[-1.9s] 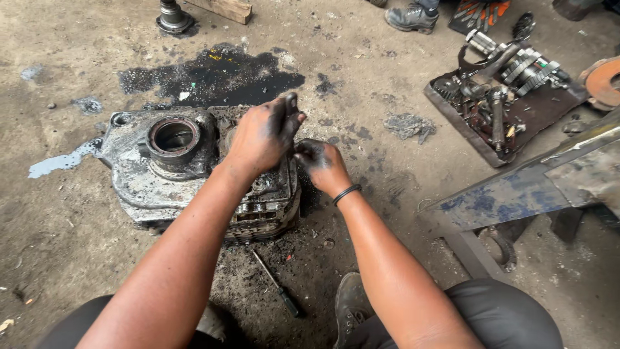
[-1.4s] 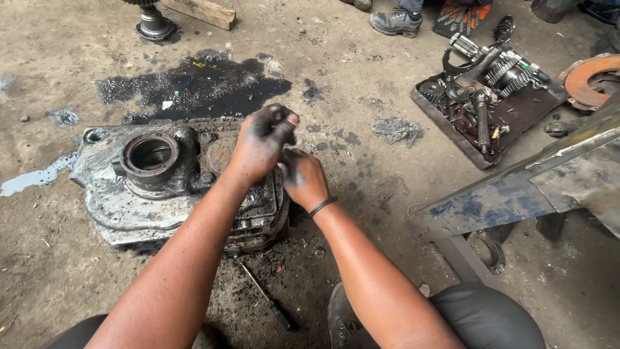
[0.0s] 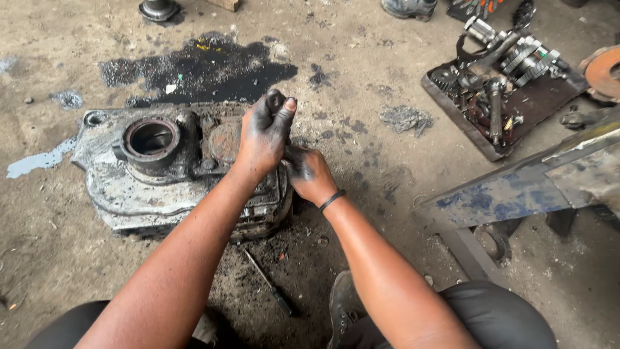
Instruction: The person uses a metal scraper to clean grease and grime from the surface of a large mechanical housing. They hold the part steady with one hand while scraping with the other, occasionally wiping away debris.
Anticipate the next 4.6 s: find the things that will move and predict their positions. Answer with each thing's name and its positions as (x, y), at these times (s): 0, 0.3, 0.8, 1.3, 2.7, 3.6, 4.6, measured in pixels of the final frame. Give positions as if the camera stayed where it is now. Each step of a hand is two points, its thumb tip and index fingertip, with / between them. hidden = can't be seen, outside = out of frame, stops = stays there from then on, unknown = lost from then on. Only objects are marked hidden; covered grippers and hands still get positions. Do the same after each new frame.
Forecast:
metal scraper with dark handle: (279, 121) (289, 125) (283, 122) (277, 127) (270, 143) (274, 126) (285, 127)
left hand: (293, 102)/(284, 119) (303, 111)/(300, 122) (299, 105)/(291, 121) (292, 103)/(286, 120) (262, 99)/(272, 116) (293, 108)/(289, 116) (316, 97)/(306, 126)
right hand: (290, 163)/(281, 155) (290, 157)/(284, 152) (288, 165)/(280, 155) (288, 169)/(284, 164) (293, 176)/(297, 172) (284, 169)/(283, 168) (279, 166)/(283, 167)

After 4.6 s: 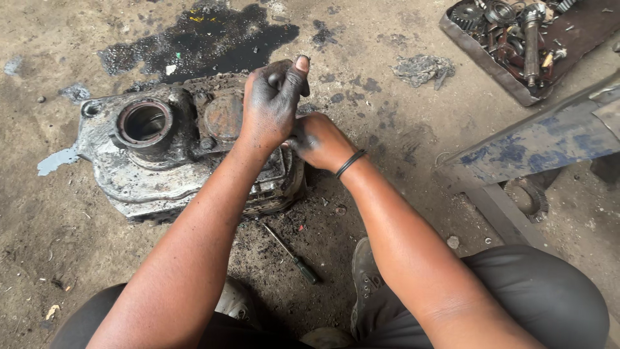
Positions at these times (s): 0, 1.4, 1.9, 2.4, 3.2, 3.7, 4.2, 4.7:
metal scraper with dark handle: (282, 97) (281, 87) (281, 83) (271, 78) (270, 78) (274, 86) (275, 80) (273, 87)
left hand: (306, 58)/(302, 92) (303, 51)/(300, 88) (303, 56)/(301, 89) (292, 52)/(292, 84) (293, 47)/(293, 76) (300, 52)/(291, 86) (294, 44)/(290, 79) (298, 49)/(295, 84)
right hand: (285, 139)/(289, 140) (281, 156)/(283, 142) (281, 156)/(285, 144) (282, 145)/(285, 143) (275, 143)/(284, 144) (286, 122)/(285, 124) (278, 137)/(282, 130) (292, 114)/(287, 117)

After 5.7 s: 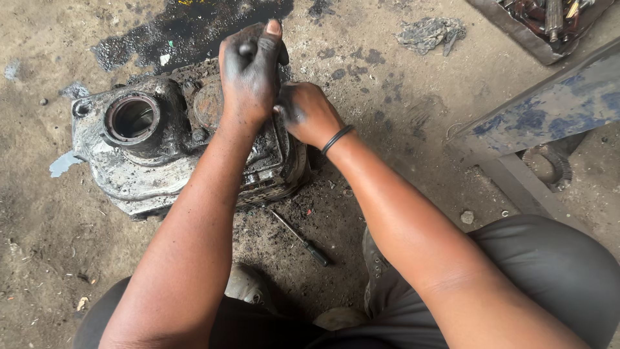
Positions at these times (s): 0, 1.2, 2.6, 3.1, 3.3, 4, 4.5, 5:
metal scraper with dark handle: (260, 66) (260, 70) (265, 72) (264, 72) (261, 80) (249, 79) (256, 91) (258, 89)
left hand: (273, 24)/(277, 58) (276, 32)/(283, 73) (282, 32)/(285, 67) (274, 36)/(276, 54) (271, 38)/(279, 66) (220, 24)/(221, 44) (221, 31)/(235, 59) (227, 30)/(241, 60)
right hand: (287, 110)/(280, 107) (281, 136)/(284, 134) (282, 112)/(287, 112) (289, 115)/(285, 115) (288, 106)/(280, 102) (280, 112)/(271, 107) (291, 113)/(275, 107) (291, 110)/(270, 102)

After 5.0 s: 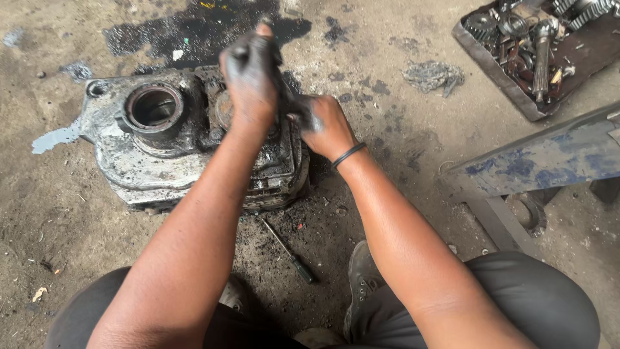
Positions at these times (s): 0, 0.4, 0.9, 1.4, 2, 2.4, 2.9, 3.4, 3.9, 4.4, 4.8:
metal scraper with dark handle: (279, 89) (283, 82) (282, 83) (276, 92) (271, 81) (269, 83) (272, 82) (284, 68) (352, 126) (339, 118) (343, 132)
left hand: (264, 29)/(270, 59) (293, 37)/(295, 70) (289, 27)/(294, 60) (285, 28)/(283, 60) (266, 25)/(255, 50) (261, 22)/(248, 31) (258, 18)/(254, 32) (306, 38)/(305, 35) (328, 169)/(328, 99) (260, 90)/(244, 70) (264, 93)/(252, 77)
right hand: (305, 114)/(286, 104) (299, 114)/(295, 113) (295, 121)/(291, 118) (282, 124)/(281, 121) (284, 109)/(283, 106) (283, 112)/(281, 110) (283, 115)/(284, 115) (321, 89)/(319, 105) (329, 99)/(321, 103) (323, 116)/(325, 116) (327, 129)/(326, 127)

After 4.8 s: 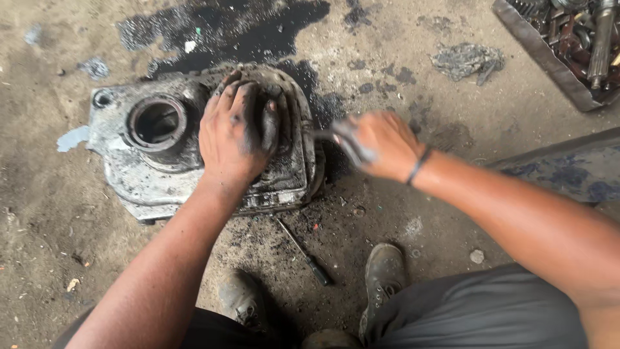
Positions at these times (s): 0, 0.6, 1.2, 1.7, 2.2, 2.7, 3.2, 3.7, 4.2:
metal scraper with dark handle: (360, 137) (357, 140) (367, 158) (366, 167) (368, 152) (367, 136) (368, 139) (365, 143) (378, 137)
left hand: (270, 105)/(256, 86) (264, 100)/(252, 90) (267, 100)/(254, 96) (267, 99)/(254, 95) (270, 104)/(258, 101) (269, 105)/(257, 101) (269, 107)/(254, 103) (263, 104)/(250, 100) (259, 103)/(248, 99)
right hand: (342, 134)/(342, 131) (341, 140)/(346, 140) (336, 147)/(333, 147) (344, 157)/(343, 154) (345, 155)/(349, 155) (337, 135)/(340, 139) (325, 148)/(347, 155) (330, 152)/(341, 153) (330, 149)/(343, 148)

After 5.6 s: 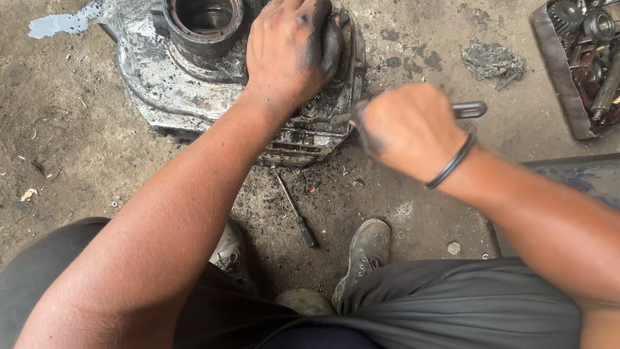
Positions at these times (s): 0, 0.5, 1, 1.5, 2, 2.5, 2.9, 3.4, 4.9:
metal scraper with dark handle: (407, 114) (395, 104) (385, 116) (385, 113) (399, 99) (392, 122) (372, 130) (396, 124) (400, 122)
left hand: (333, 22)/(324, 12) (332, 18)/(320, 18) (334, 16)/(325, 11) (329, 5)/(320, 4) (330, 6)/(320, 5) (336, 8)/(324, 5) (335, 9)/(322, 11) (337, 8)/(325, 9) (334, 13)/(326, 10)
right hand: (379, 117)/(385, 121) (355, 109)/(366, 117) (356, 99)/(372, 115) (346, 98)/(368, 123) (362, 94)/(373, 106) (364, 127)/(370, 127) (349, 121)/(358, 123) (373, 117)/(343, 113) (367, 127)/(373, 133)

